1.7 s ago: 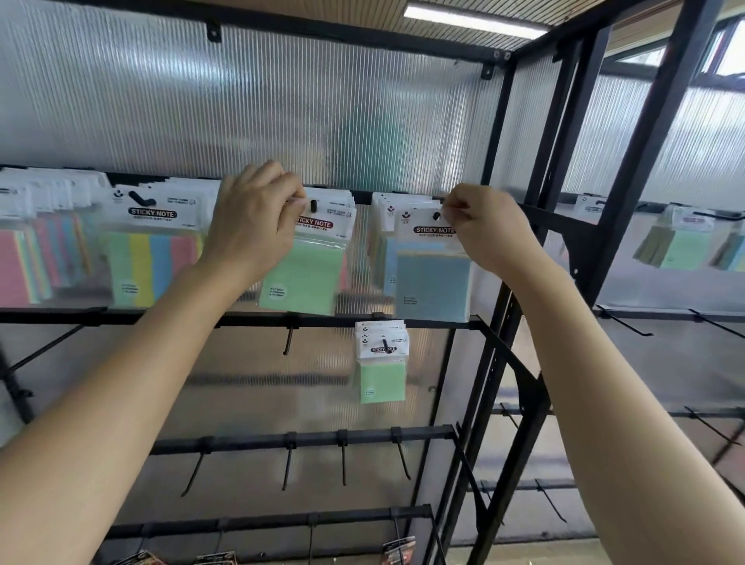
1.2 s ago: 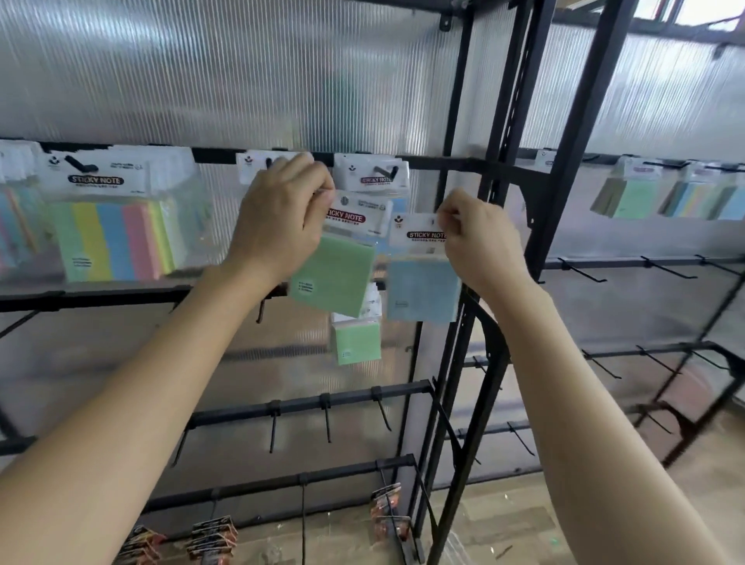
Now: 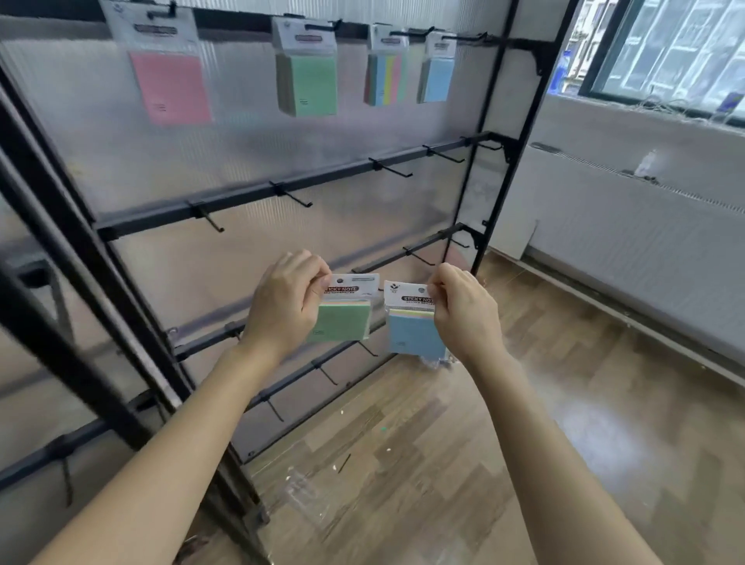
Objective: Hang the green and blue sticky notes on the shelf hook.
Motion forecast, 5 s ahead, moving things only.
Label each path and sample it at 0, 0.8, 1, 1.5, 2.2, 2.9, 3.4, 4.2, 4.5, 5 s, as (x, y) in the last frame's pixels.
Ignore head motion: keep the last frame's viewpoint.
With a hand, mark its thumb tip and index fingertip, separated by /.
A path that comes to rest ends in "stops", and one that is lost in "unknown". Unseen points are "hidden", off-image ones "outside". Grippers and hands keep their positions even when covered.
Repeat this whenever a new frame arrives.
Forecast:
green sticky note pack: (343, 310) (344, 136) (336, 108) (335, 75) (323, 82) (302, 77) (314, 75) stops
blue sticky note pack: (414, 323) (414, 145) (401, 133) (393, 116) (393, 118) (404, 117) (432, 117) (473, 69) (476, 75) (445, 73)
left hand: (326, 271)/(322, 283) (332, 86)/(329, 98) (322, 56)/(323, 68) (327, 14)/(328, 28) (317, 23)/(322, 33) (298, 35)/(278, 9) (372, 113)/(357, 72) (417, 97)/(410, 57) (407, 101)/(398, 65) (403, 101)/(392, 67)
right hand: (439, 286)/(438, 292) (430, 109)/(430, 115) (415, 92)/(412, 98) (401, 75)/(398, 82) (397, 78)/(395, 83) (405, 78)/(409, 82) (436, 81)/(441, 87) (489, 28)/(483, 34) (484, 35)/(481, 41) (449, 36)/(458, 42)

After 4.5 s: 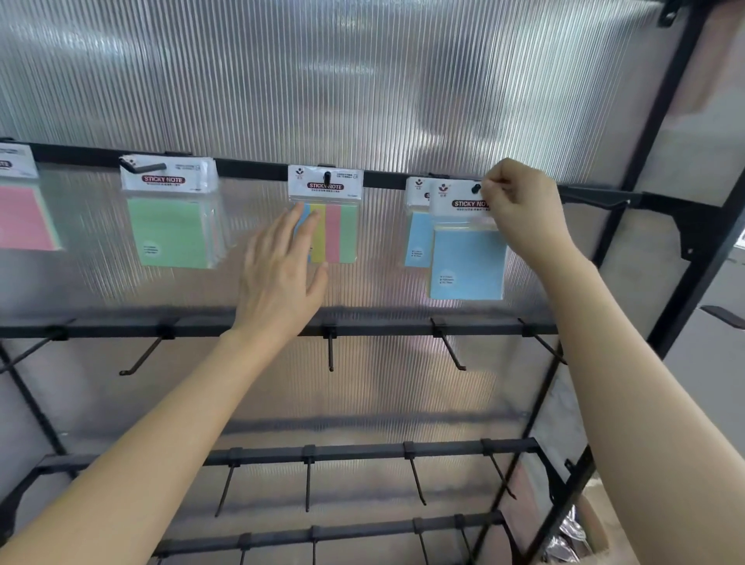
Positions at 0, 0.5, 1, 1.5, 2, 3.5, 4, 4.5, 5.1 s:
blue sticky note pack: (468, 245) (437, 232) stops
left hand: (318, 265)/(307, 215) (307, 264)/(296, 217) (308, 286)/(297, 239) (202, 423)/(186, 365) outside outside outside outside outside
right hand: (490, 185)/(484, 194) (449, 181)/(465, 190) (437, 245)/(467, 196) (283, 413)/(288, 348) outside outside outside outside outside

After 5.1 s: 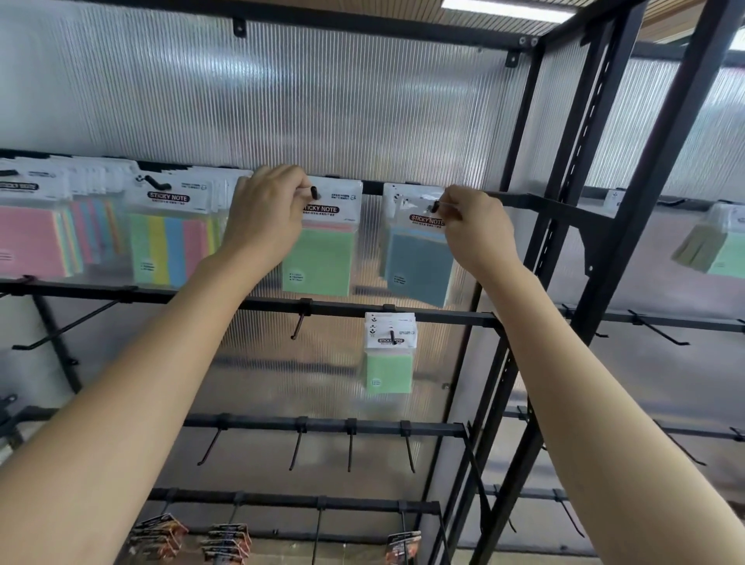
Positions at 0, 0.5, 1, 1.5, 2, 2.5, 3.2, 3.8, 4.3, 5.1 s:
green sticky note pack: (320, 242) (326, 245) (407, 331) (536, 416) (696, 445) outside outside outside (739, 246) (744, 247)
blue sticky note pack: (419, 250) (422, 249) (484, 344) (613, 442) outside outside outside outside outside outside
left hand: (303, 185)/(302, 188) (307, 178)/(305, 187) (399, 281)/(394, 287) (535, 369)/(532, 377) (694, 399)/(691, 407) outside outside outside outside/(737, 213) outside
right hand: (456, 214)/(439, 212) (470, 205)/(450, 201) (525, 305)/(515, 308) (674, 421)/(657, 417) outside outside outside outside outside outside

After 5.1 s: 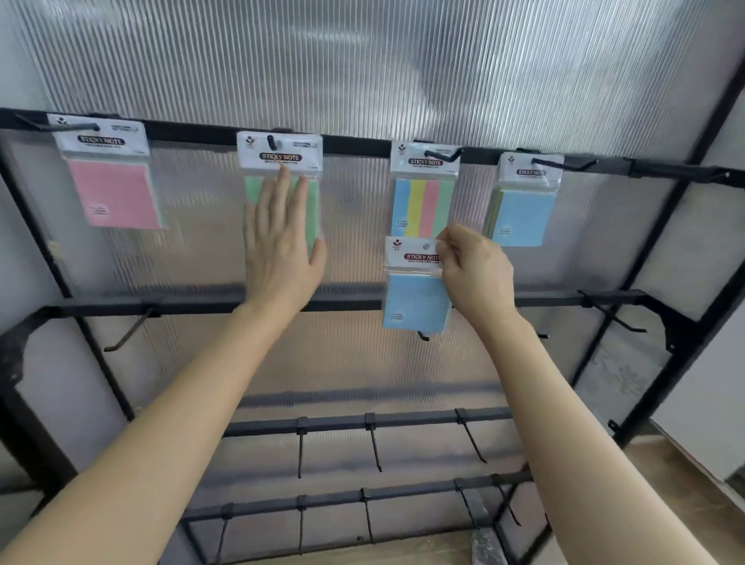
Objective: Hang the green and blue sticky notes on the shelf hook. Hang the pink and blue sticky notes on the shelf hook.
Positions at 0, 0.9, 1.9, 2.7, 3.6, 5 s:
blue sticky note pack: (416, 288) (551, 215) (528, 206) (520, 211) stops
left hand: (317, 232)/(299, 174) (461, 254)/(443, 203) (450, 248)/(436, 198) (456, 292)/(440, 241) outside/(185, 516) outside
right hand: (448, 239)/(442, 249) (597, 160)/(581, 167) (559, 162)/(564, 176) (516, 279)/(539, 231) (314, 510)/(303, 439) outside

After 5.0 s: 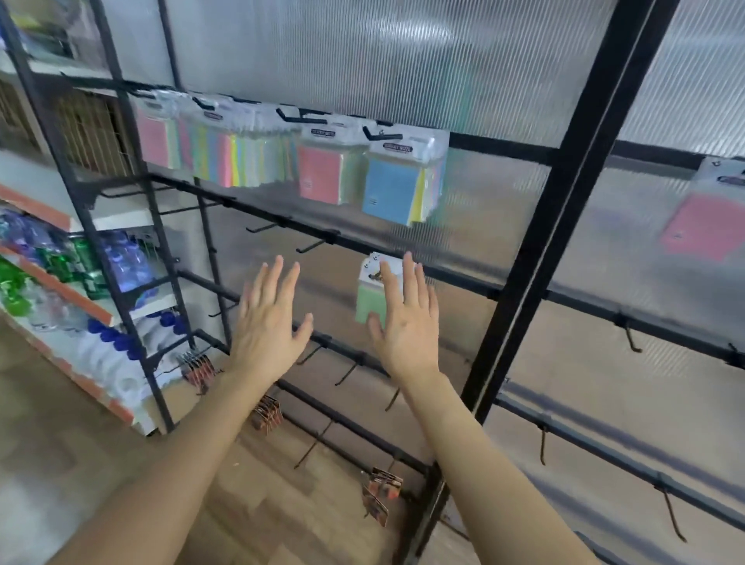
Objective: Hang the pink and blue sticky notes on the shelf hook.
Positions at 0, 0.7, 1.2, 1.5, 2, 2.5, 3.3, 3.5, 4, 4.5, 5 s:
pink sticky note pack: (320, 164) (320, 164) (329, 163) (315, 160) (284, 161) (288, 172) (459, 320) (531, 354) (704, 372) outside outside
blue sticky note pack: (392, 179) (392, 179) (391, 177) (386, 176) (371, 184) (368, 190) (546, 354) (648, 404) outside outside outside
left hand: (309, 306)/(292, 256) (306, 134)/(313, 116) (311, 120)/(320, 119) (296, 113)/(308, 119) (272, 102)/(277, 112) (280, 106)/(282, 117) (463, 255)/(454, 266) (538, 283)/(531, 296) (737, 296)/(725, 310) outside outside
right hand: (374, 315)/(385, 262) (409, 159)/(422, 128) (415, 129)/(426, 133) (416, 134)/(412, 137) (397, 134)/(394, 141) (400, 131)/(398, 138) (609, 321)/(599, 323) (729, 367)/(716, 369) outside outside outside

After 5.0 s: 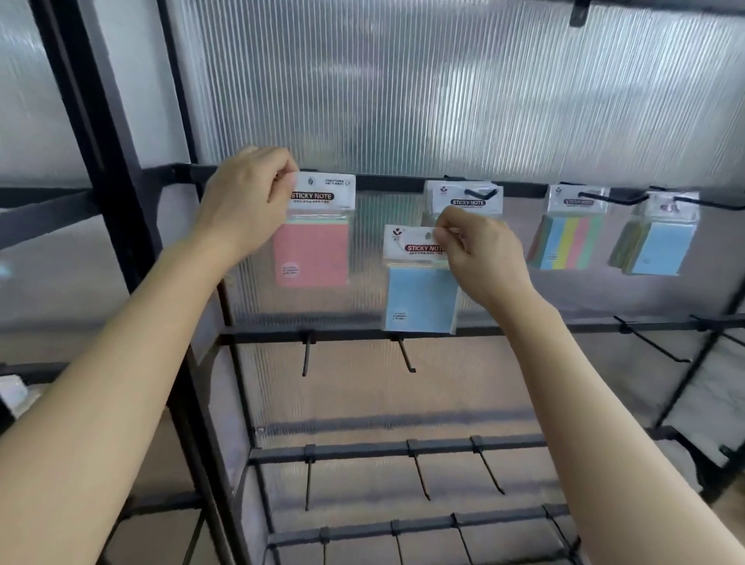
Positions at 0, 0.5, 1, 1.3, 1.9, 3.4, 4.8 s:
blue sticky note pack: (421, 283) (400, 278) (379, 274) (372, 272) (386, 285) outside (671, 238)
left hand: (287, 166)/(290, 180) (280, 169)/(281, 180) (285, 166)/(290, 185) (289, 177)/(292, 187) (293, 181)/(274, 162) (642, 290)/(631, 238) (616, 292)/(597, 244)
right hand: (440, 223)/(440, 233) (412, 223)/(413, 234) (392, 219)/(392, 229) (387, 219)/(387, 229) (402, 233)/(402, 243) outside (689, 232)/(716, 196)

